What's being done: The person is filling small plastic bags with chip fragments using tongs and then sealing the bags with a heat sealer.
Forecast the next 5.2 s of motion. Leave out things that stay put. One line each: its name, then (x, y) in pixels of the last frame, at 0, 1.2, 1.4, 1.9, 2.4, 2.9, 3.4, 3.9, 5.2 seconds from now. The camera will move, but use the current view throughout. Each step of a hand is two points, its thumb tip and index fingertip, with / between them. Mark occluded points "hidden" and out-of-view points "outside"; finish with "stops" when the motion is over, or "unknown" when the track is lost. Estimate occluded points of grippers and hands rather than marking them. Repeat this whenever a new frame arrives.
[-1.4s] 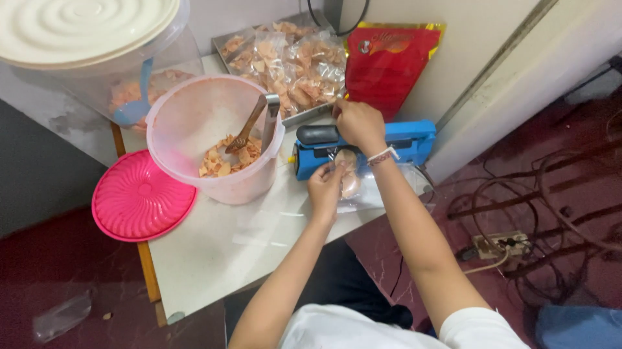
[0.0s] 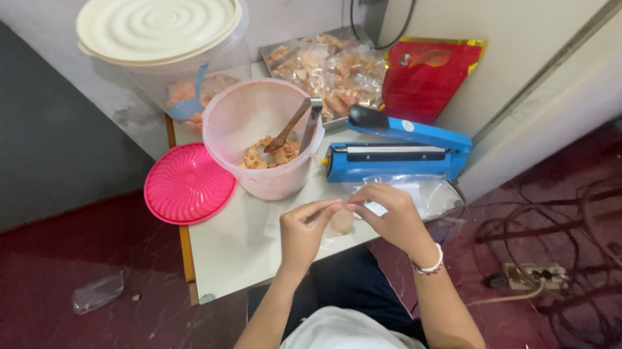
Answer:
small clear plastic bag: (275, 222) (275, 222) (287, 228) (283, 219) (290, 213) (261, 158) (219, 76) (197, 41) (225, 34)
left hand: (342, 205)/(341, 201) (285, 232)/(269, 215) (281, 227)/(276, 216) (274, 222)/(254, 199) (275, 223)/(251, 203) (223, 174)/(190, 145) (198, 90)/(167, 60) (202, 80)/(178, 59) (248, 110)/(249, 81)
right hand: (350, 206)/(348, 202) (399, 96)/(398, 92) (331, 202)/(324, 193) (313, 222)/(314, 219) (312, 221)/(314, 210) (319, 213)/(316, 207) (260, 91)/(264, 82) (268, 99)/(270, 101) (272, 75)/(279, 73)

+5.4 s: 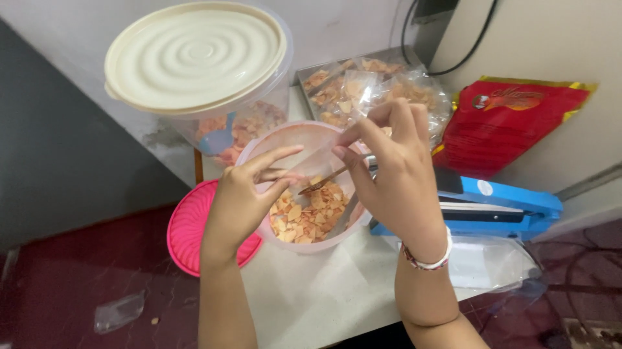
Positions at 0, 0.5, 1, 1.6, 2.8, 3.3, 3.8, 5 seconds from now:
small clear plastic bag: (316, 158) (316, 157) (316, 166) (311, 174) (310, 184) (294, 180) (243, 114) (243, 133)
metal tongs: (342, 186) (342, 186) (342, 186) (342, 186) (342, 186) (342, 186) (339, 183) (316, 151)
left hand: (295, 182)/(301, 151) (294, 187)/(291, 171) (293, 194)/(274, 191) (287, 188)/(288, 176) (304, 206)/(310, 158) (305, 186)/(309, 175) (251, 135)/(236, 119) (269, 148)/(256, 130)
right hand: (340, 142)/(348, 142) (349, 157)/(349, 155) (343, 164)/(352, 161) (333, 178)/(338, 164) (330, 202)/(322, 187) (329, 197)/(313, 186) (352, 177)/(354, 154) (304, 171)/(317, 139)

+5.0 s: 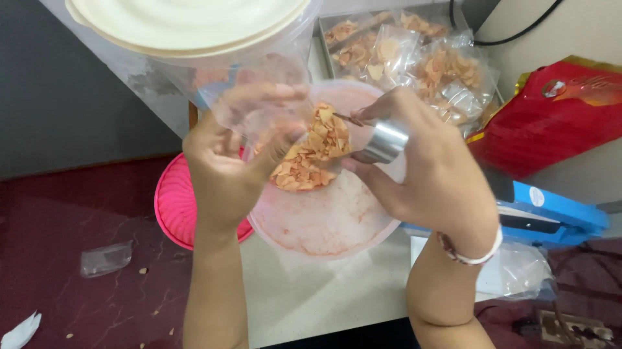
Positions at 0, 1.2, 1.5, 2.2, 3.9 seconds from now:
small clear plastic bag: (267, 102) (311, 137) (316, 137) (325, 158) (321, 163)
metal tongs: (364, 139) (370, 132) (361, 127) outside (523, 189)
left hand: (303, 130)/(286, 100) (322, 139)/(309, 111) (323, 138)/(310, 110) (320, 147)/(311, 128) (331, 142)/(322, 103)
right hand: (341, 162)/(365, 121) (361, 133)/(385, 124) (375, 142)/(369, 103) outside outside

